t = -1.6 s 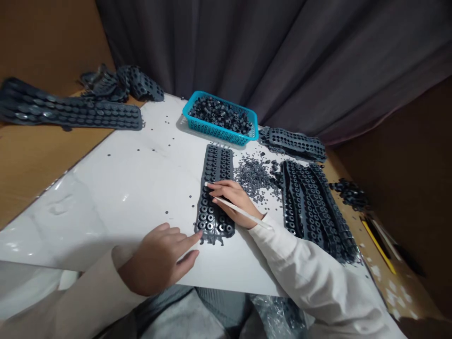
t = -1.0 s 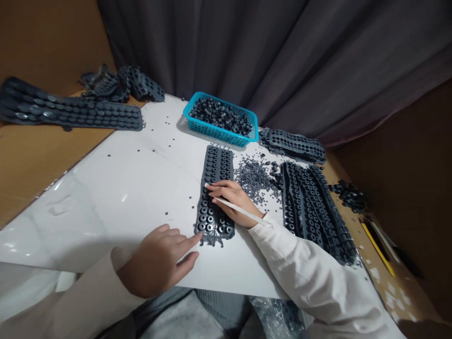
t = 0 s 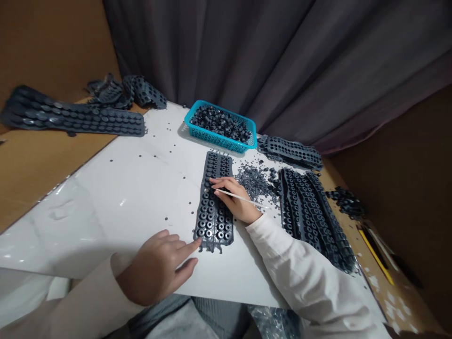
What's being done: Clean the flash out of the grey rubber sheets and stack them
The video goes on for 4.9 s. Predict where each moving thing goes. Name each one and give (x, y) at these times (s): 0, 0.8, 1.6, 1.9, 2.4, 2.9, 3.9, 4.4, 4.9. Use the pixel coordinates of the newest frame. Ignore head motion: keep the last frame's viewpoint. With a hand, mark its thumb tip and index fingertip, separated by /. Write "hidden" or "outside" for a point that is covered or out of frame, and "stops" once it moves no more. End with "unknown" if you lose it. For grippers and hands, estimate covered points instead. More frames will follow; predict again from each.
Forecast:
white stick tool: (239, 197) (241, 190) (240, 182) (240, 183) (241, 179) (236, 183) (235, 172) (234, 164) (233, 166)
right hand: (216, 191)/(212, 190) (219, 180)/(214, 179) (220, 173)/(216, 172) (216, 179)/(213, 178) (218, 170)/(215, 170) (214, 172)/(210, 172) (216, 163)/(213, 163) (215, 163)/(214, 164) (216, 159)/(212, 160)

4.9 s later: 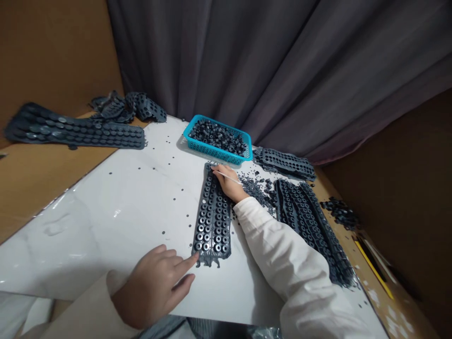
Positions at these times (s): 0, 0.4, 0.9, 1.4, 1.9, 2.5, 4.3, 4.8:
white stick tool: (230, 178) (245, 178) (278, 181) (301, 200) (281, 270) (330, 176) (297, 190) (303, 191)
grey rubber sheet: (214, 211) (218, 215) (227, 223) (251, 220) (283, 225) (265, 169) (247, 174) (246, 176)
left hand: (188, 271)/(199, 258) (187, 269)/(198, 257) (194, 248)/(194, 256) (221, 226)/(217, 231) (270, 237)/(261, 238) (228, 185)/(227, 178) unknown
right hand: (214, 172)/(210, 172) (232, 171)/(229, 173) (261, 190)/(259, 192) (277, 195)/(269, 194) (271, 243)/(282, 240) (329, 152)/(350, 156) (295, 186)/(292, 187) (308, 179)/(312, 182)

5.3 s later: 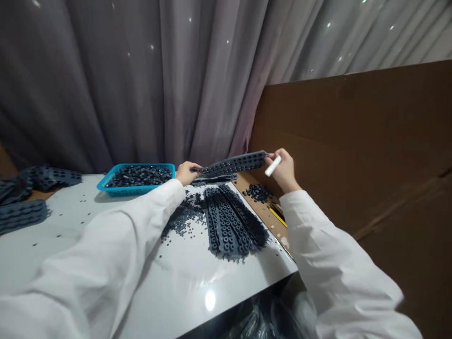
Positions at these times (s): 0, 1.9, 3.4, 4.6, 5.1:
white stick tool: (273, 165) (187, 278) (138, 214) (163, 307) (182, 253)
grey rubber sheet: (232, 165) (209, 175) stops
grey rubber sheet: (11, 217) outside (119, 250) (117, 250) (121, 249)
left hand: (200, 172)/(199, 169) outside (118, 267)/(109, 239) outside/(146, 307) outside/(145, 308)
right hand: (269, 165)/(280, 168) (170, 269)/(178, 277) (132, 212)/(137, 206) (139, 302)/(134, 301) (163, 246)/(159, 242)

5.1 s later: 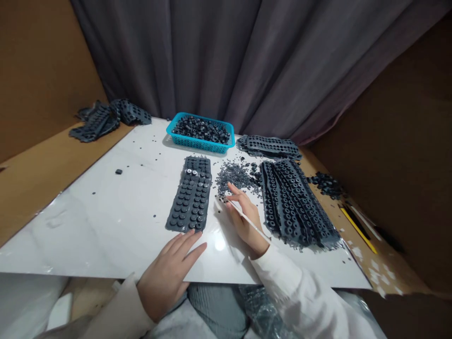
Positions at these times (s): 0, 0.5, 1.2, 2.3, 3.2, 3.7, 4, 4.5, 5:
white stick tool: (247, 219) (239, 234) (239, 237) (239, 234) (240, 232) (239, 233) (240, 233) (239, 235) (240, 244)
left hand: (175, 274)/(206, 247) (184, 267)/(206, 245) (181, 271)/(204, 246) (190, 253)/(193, 238) (197, 230)/(197, 223) (196, 226)/(196, 224) stops
right hand: (228, 206)/(223, 200) (210, 233)/(207, 232) (210, 234)/(206, 232) (210, 233)/(206, 230) (211, 233)/(208, 231) (211, 233)/(207, 231) (211, 233)/(207, 232) (210, 234)/(206, 231) (208, 235)/(204, 236)

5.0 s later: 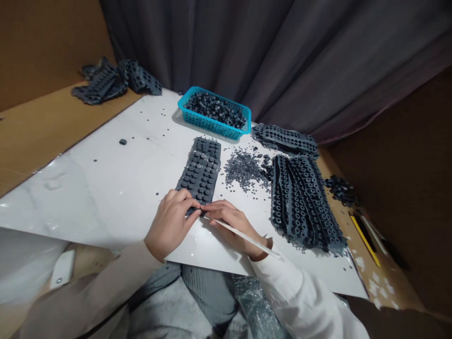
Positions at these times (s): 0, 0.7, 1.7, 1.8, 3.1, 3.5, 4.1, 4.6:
white stick tool: (246, 237) (241, 247) (244, 232) (244, 234) (247, 211) (245, 213) (252, 199) (244, 207)
left hand: (199, 208)/(200, 209) (199, 209)/(200, 210) (193, 240)/(200, 222) stops
right hand: (212, 222)/(207, 222) (212, 222)/(203, 218) (215, 218)/(210, 216) (213, 218)/(209, 216) (229, 190)/(224, 186) (215, 200)/(211, 198) (232, 185)/(227, 181) (219, 194)/(214, 191)

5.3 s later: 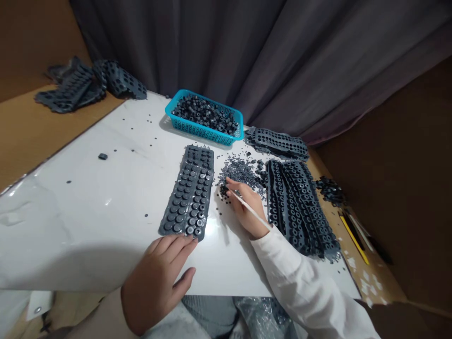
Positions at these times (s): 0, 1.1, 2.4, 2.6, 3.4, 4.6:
white stick tool: (251, 210) (251, 229) (284, 212) (253, 215) (244, 220) (244, 224)
left hand: (188, 264)/(200, 242) (189, 264)/(199, 242) (187, 262)/(198, 244) (187, 262)/(199, 244) (184, 260)/(194, 243) (189, 272)/(200, 259)
right hand: (230, 193)/(225, 191) (216, 221)/(213, 219) (243, 199)/(240, 200) (219, 209)/(216, 207) (214, 205)/(209, 204) (216, 213)/(211, 212)

